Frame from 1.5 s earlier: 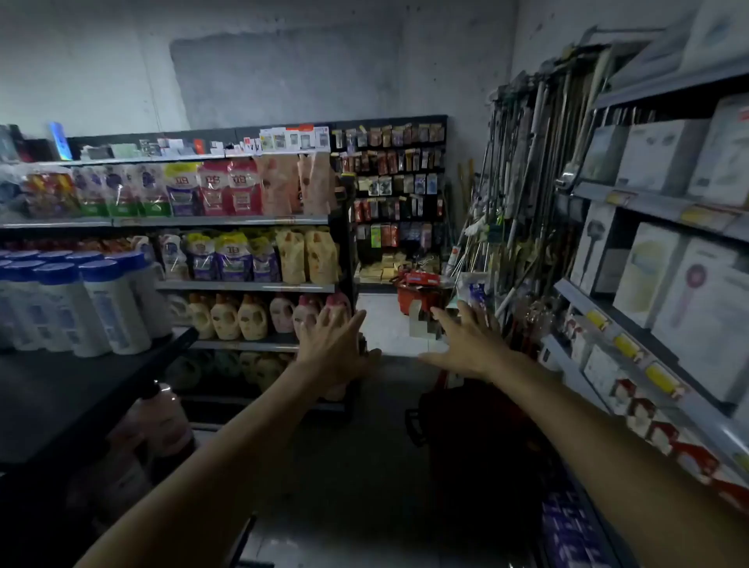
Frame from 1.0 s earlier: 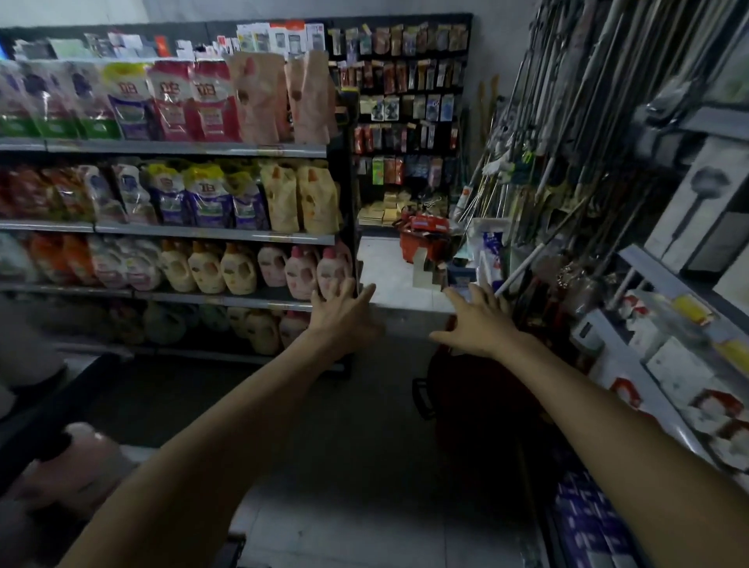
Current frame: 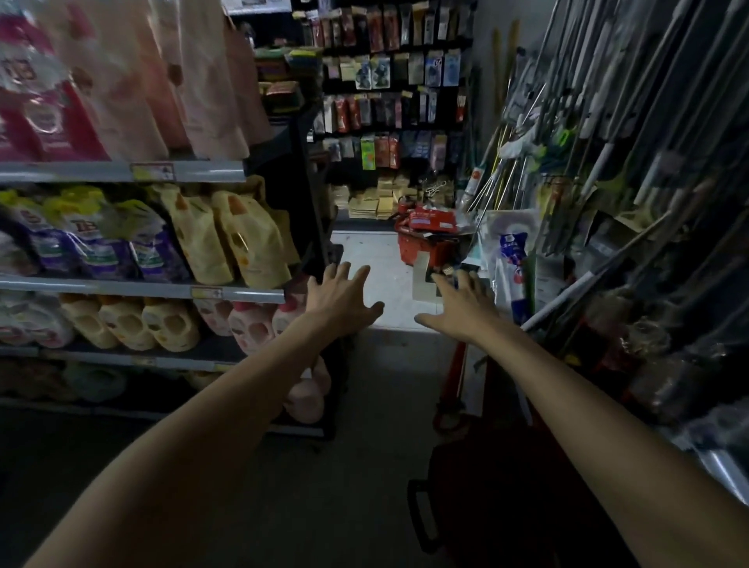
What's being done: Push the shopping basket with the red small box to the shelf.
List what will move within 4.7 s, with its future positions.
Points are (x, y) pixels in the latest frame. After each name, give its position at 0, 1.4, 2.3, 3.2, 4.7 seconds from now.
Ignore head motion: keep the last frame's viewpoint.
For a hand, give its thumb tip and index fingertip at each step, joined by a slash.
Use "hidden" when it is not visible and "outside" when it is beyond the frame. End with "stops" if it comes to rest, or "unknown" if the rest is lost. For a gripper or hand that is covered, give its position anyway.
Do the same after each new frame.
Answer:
left hand: (384, 304)/(367, 263) (400, 148)/(391, 134) (339, 128)/(326, 120) (256, 124)/(240, 119) (173, 133)/(167, 128)
right hand: (415, 316)/(436, 272) (415, 145)/(423, 128) (348, 123)/(346, 112) (271, 120)/(260, 112) (185, 134)/(185, 130)

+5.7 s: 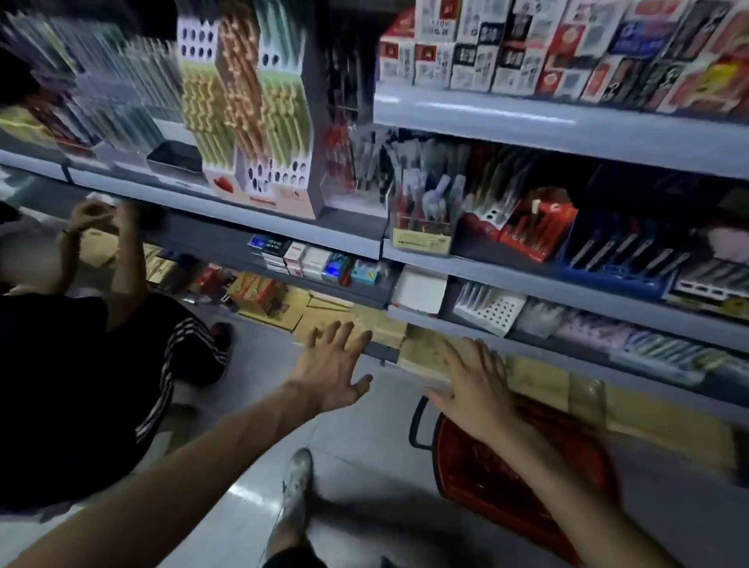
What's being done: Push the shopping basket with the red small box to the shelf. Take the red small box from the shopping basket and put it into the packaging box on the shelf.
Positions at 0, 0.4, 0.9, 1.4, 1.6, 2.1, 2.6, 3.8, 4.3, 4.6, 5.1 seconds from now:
red shopping basket: (524, 474) (524, 474) (524, 474) (524, 474) (524, 474) (519, 467) (487, 446) (445, 417) (442, 425) (444, 430) (449, 425)
left hand: (373, 373)/(367, 325) (349, 393)/(348, 364) (399, 412)/(401, 385) (396, 457)/(396, 426) (394, 458)/(397, 427) (429, 422)/(432, 399) (413, 422)/(423, 402) (390, 392)/(391, 370) (386, 388)/(383, 382) (388, 389)/(385, 382) (397, 394)/(395, 384)
right hand: (425, 384)/(441, 341) (381, 410)/(412, 385) (412, 432)/(436, 409) (430, 454)/(456, 435) (434, 465)/(459, 446) (423, 442)/(428, 428) (445, 463)/(447, 447) (449, 445)/(453, 435) (428, 435)/(417, 402) (435, 430)/(417, 412) (424, 417)/(425, 392)

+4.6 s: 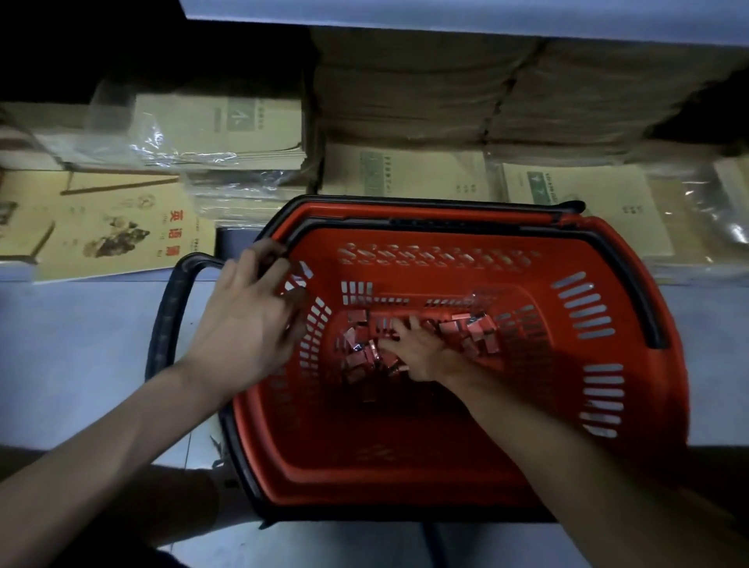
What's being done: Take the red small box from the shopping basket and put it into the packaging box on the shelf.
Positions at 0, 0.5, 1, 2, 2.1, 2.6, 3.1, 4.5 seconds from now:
red shopping basket: (451, 361) (454, 337) (400, 242) stops
handful of small red boxes: hidden (403, 316) (327, 230) (248, 144) (207, 82) outside outside outside
left hand: (300, 316)/(292, 302) (329, 321)/(316, 300) (316, 184)/(380, 215) outside/(299, 20) outside outside outside outside
right hand: (426, 363)/(382, 342) (405, 351)/(393, 298) (316, 295)/(301, 215) outside outside outside outside outside

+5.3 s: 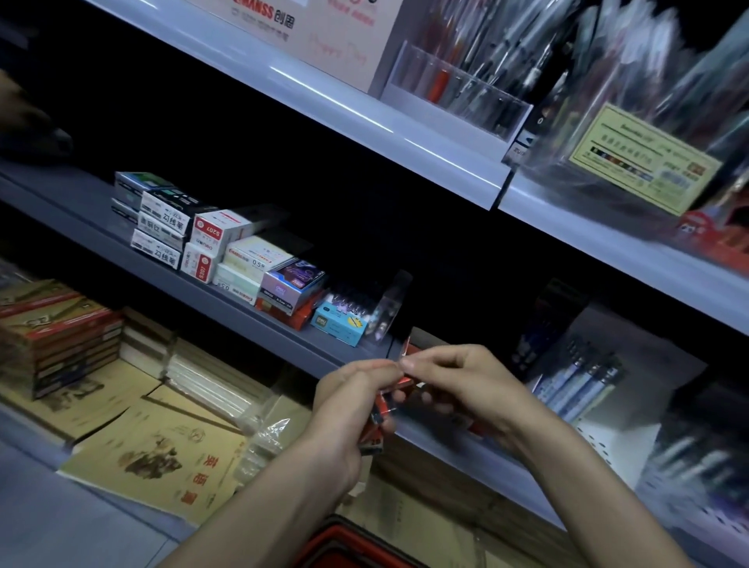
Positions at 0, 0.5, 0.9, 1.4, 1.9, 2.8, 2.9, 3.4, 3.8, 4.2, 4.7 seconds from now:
handful of small red boxes: (379, 417) (371, 415) (369, 409) (360, 413) (361, 396) (359, 381) (370, 378) (441, 367) (445, 374) stops
left hand: (400, 372)/(400, 370) (366, 364)/(397, 373) (357, 361)/(393, 367) (353, 369)/(387, 373) (354, 351)/(388, 353) (348, 353)/(399, 355) (361, 348)/(412, 357) (369, 355)/(416, 372) (386, 368)/(425, 383) (444, 459)/(452, 458) outside
right hand: (404, 363)/(399, 371) (432, 361)/(416, 348) (398, 405)/(373, 386) (473, 348)/(473, 346) (392, 414)/(382, 389) (451, 346)/(436, 339) (408, 359)/(396, 336) (468, 375)/(466, 364) (486, 371)/(471, 365) (503, 462)/(501, 432) outside

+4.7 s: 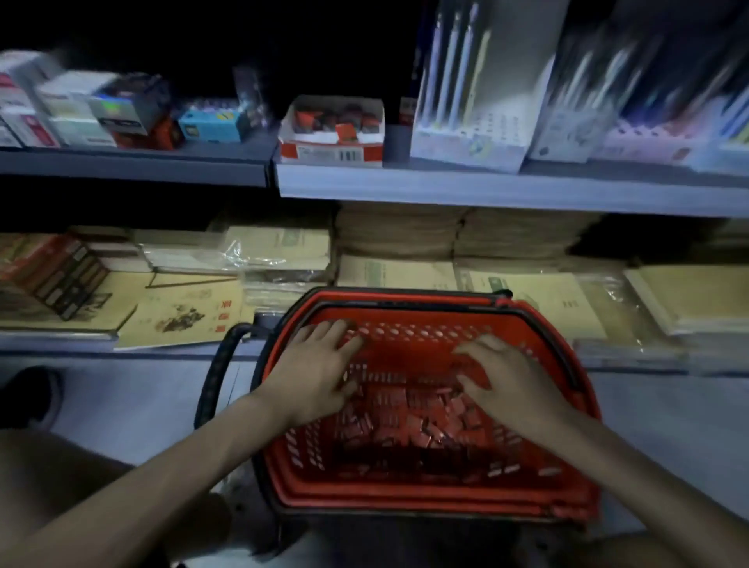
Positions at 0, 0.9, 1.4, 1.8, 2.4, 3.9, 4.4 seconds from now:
red shopping basket: (424, 404) (440, 502) (433, 477) (436, 475) (444, 480) (295, 292) (295, 292)
handful of small red boxes: hidden hidden hidden hidden (429, 472) (409, 369) (340, 284)
left hand: (353, 386)/(353, 343) (310, 462)/(329, 425) (330, 451)/(319, 431) (326, 434)/(318, 416) (335, 425)/(324, 408) (382, 344)/(401, 373) (339, 250)/(362, 252)
right hand: (459, 376)/(452, 351) (494, 522)/(478, 498) (388, 503)/(407, 450) (391, 492)/(405, 459) (432, 514)/(418, 488) (391, 376)/(398, 354) (353, 274)/(328, 256)

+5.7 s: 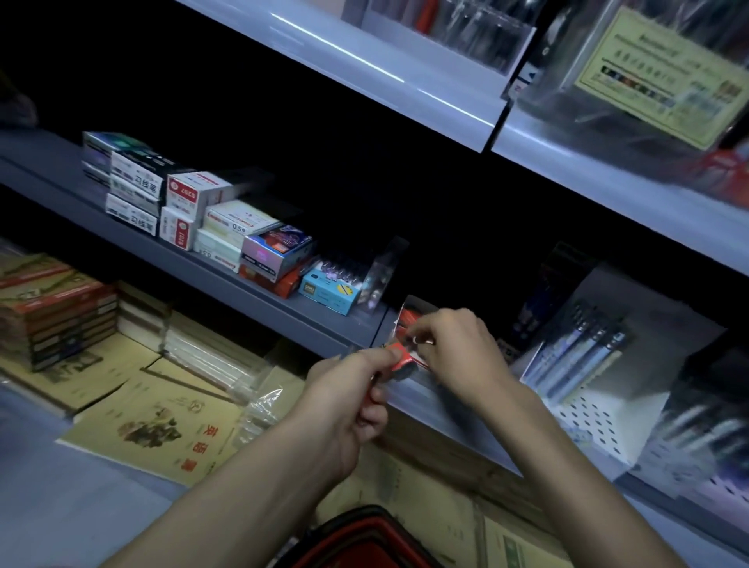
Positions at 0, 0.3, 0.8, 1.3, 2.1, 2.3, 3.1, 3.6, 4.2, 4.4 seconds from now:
handful of small red boxes: (389, 358) (378, 349) (351, 376) (396, 355) (373, 386) (384, 372) (363, 378) (402, 364) (410, 325) hidden
left hand: (401, 357)/(396, 358) (399, 345)/(396, 349) (360, 343)/(383, 352) (400, 333)/(398, 343) (384, 372)/(393, 363) (387, 358)/(394, 363) (355, 352)/(395, 359) (409, 346)/(406, 349) (328, 325)/(371, 339) (335, 333)/(371, 343)
right hand: (423, 346)/(407, 337) (408, 332)/(403, 326) (414, 339)/(416, 331) (408, 363)/(407, 347) (441, 356)/(425, 350) (447, 324)/(430, 322) (442, 347)/(436, 343) (422, 361)/(415, 357) (417, 325)/(409, 315) (440, 334)/(414, 326)

